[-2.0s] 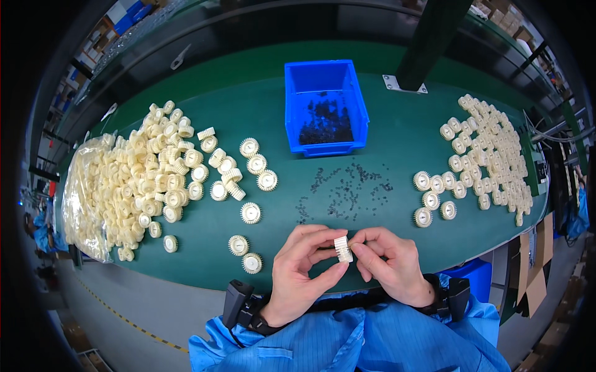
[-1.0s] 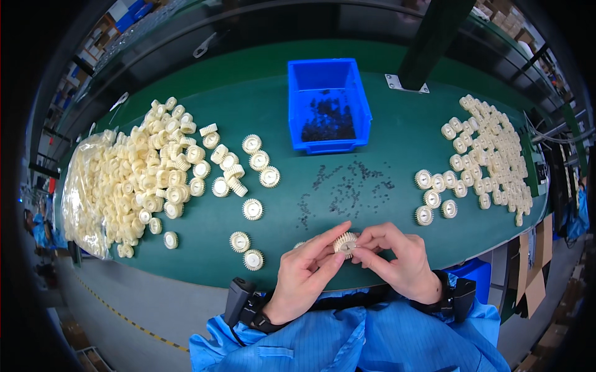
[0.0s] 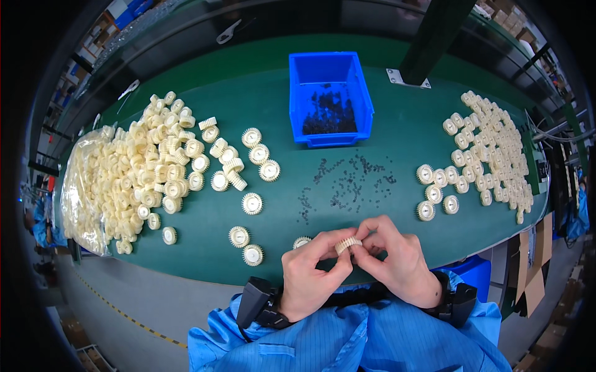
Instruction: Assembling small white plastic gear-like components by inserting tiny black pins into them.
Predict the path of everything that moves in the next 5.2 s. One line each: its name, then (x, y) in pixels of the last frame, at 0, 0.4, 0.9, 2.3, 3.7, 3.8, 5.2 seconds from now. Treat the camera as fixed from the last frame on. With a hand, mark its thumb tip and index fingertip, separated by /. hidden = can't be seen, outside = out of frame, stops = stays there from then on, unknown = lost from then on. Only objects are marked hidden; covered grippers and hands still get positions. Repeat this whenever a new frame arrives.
white plastic gear: (348, 246) (386, 232) (410, 201) (410, 201) (410, 201) (410, 201) hidden
white plastic gear: (302, 245) (302, 245) (303, 246) (325, 242) (327, 248) (326, 248) hidden
left hand: (346, 249)/(349, 231) (326, 257)/(322, 232) (303, 258)/(297, 235) (324, 256)/(318, 226) (327, 254)/(329, 233) (328, 254)/(330, 233) (259, 253)/(236, 224)
right hand: (355, 249)/(364, 234) (393, 234)/(397, 223) (342, 227)/(331, 211) (339, 244)/(337, 238) (335, 251)/(339, 237) (338, 250)/(342, 236) (418, 193)/(418, 168)

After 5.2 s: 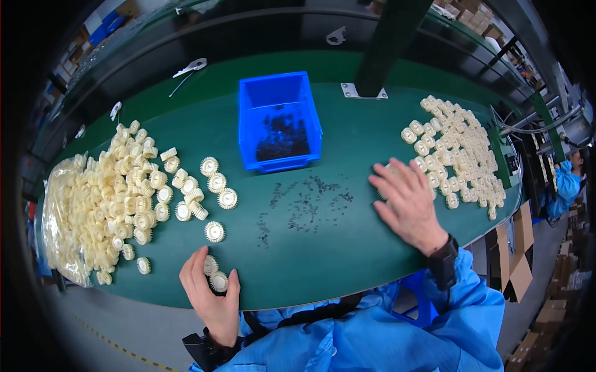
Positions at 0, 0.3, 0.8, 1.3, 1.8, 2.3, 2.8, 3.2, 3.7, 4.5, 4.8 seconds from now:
white plastic gear: (210, 265) (210, 265) (224, 266) (302, 271) (305, 280) (300, 281) (307, 288) (314, 271) (304, 274) (390, 211) (390, 211)
white plastic gear: (219, 282) (219, 282) (221, 287) (287, 298) hidden hidden hidden (298, 296) (283, 290) (254, 278) (264, 268)
left hand: (229, 277)/(203, 250) (232, 274)/(205, 249) (231, 273)/(217, 252) (296, 276)/(307, 258) (313, 286)/(304, 253) (313, 289)/(303, 254) (309, 299)/(298, 266) (297, 283)/(296, 267) (310, 278)/(306, 268) (237, 248)/(278, 254) (256, 251)/(289, 255)
right hand: (381, 205)/(378, 180) (387, 193)/(385, 181) (362, 204)/(363, 201) (329, 251)/(332, 245) (322, 273)/(319, 265) (318, 279)/(315, 272) (312, 293)/(308, 285) (321, 279)/(314, 270) (321, 275)/(321, 259) (355, 224)/(357, 220) (335, 239)/(328, 230)

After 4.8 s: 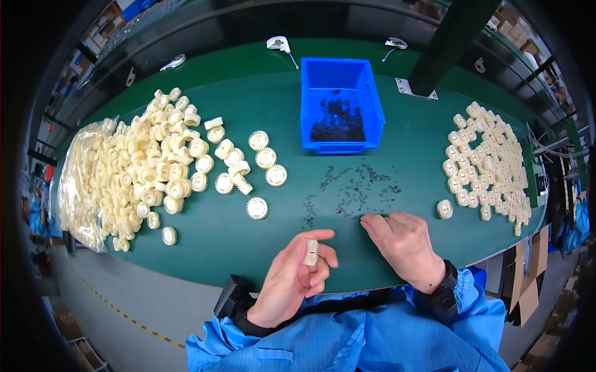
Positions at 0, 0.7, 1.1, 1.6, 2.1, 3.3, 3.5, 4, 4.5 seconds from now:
white plastic gear: (309, 252) (342, 250) (343, 249) (345, 251) (348, 256) (442, 201) (448, 211) stops
white plastic gear: (257, 208) (257, 208) (257, 208) (257, 208) (257, 208) (257, 208) (259, 208) (282, 231) (316, 244)
left hand: (300, 233)/(330, 242) (336, 253)/(343, 233) (341, 255)/(344, 232) (344, 259)/(342, 234) (344, 265)/(348, 237) (263, 226)/(248, 202) (266, 220)/(252, 198) (289, 243)/(279, 215) (314, 256)/(312, 226)
right hand: (376, 231)/(371, 221) (375, 223)/(380, 219) (377, 229)/(371, 218) (355, 248)/(354, 244) (355, 256)/(353, 254) (429, 208)/(434, 200) (357, 232)/(359, 226) (325, 243)/(324, 240) (334, 243)/(334, 235)

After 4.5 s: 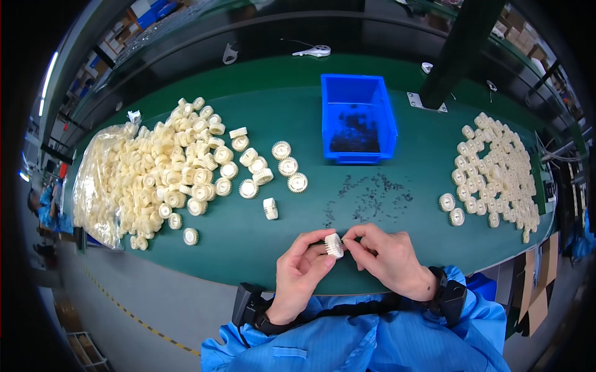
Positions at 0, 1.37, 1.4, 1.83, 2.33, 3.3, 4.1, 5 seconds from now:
white plastic gear: (334, 246) hidden hidden (323, 281) (331, 282) (339, 282) (341, 281) (343, 267)
white plastic gear: (270, 208) (292, 226) (293, 227) (344, 250) (349, 254) (355, 251) (359, 254) (361, 255)
left hand: (331, 258)/(329, 230) (289, 242)/(283, 218) (291, 242)/(284, 218) (333, 255)/(334, 234) (340, 257)/(341, 238) (351, 254)/(351, 240) (358, 259)/(358, 239) (359, 260)/(361, 243)
right hand: (350, 246)/(351, 238) (347, 253)/(349, 246) (347, 254)/(349, 246) (345, 283)/(346, 276) (353, 284)/(356, 279) (362, 258)/(366, 249) (367, 260)/(368, 253) (369, 257)/(374, 243)

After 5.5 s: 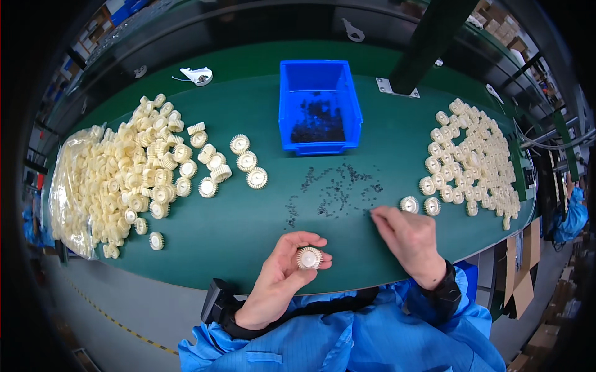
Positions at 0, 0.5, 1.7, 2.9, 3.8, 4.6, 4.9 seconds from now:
white plastic gear: (308, 259) (320, 258) (328, 255) (359, 233) (400, 202) stops
white plastic gear: hidden hidden hidden hidden (267, 228) (298, 250) (328, 263)
left hand: (316, 266)/(316, 237) (326, 265)/(329, 243) (326, 260)/(329, 237) (317, 240)/(306, 200) (286, 264)/(279, 224) (295, 260)/(293, 236) (330, 279)/(318, 244)
right hand: (381, 217)/(382, 212) (373, 219)/(373, 216) (341, 258)/(340, 251) (365, 235)/(371, 223) (362, 224)/(358, 217) (338, 257)/(340, 248) (336, 264)/(338, 254)

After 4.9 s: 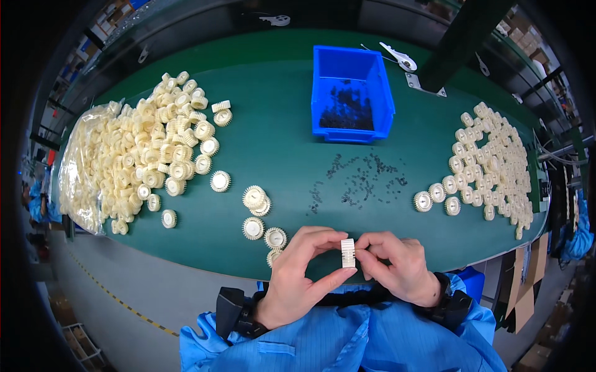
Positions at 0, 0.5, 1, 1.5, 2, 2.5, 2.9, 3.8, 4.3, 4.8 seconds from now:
white plastic gear: (348, 253) (345, 250) (350, 250) (348, 243) (388, 229) hidden hidden hidden hidden hidden
white plastic gear: (253, 196) (253, 196) (253, 196) (253, 196) (253, 196) (255, 198) (257, 202) (357, 250) (358, 253) (362, 248)
right hand: (355, 255)/(359, 245) (357, 253)/(357, 244) (360, 254)/(360, 244) (357, 249)/(366, 235) (393, 229)/(398, 217) (405, 198)/(409, 194) (409, 205)/(405, 196) (366, 250)/(367, 242) (370, 250)/(368, 244) (371, 249)/(375, 235)

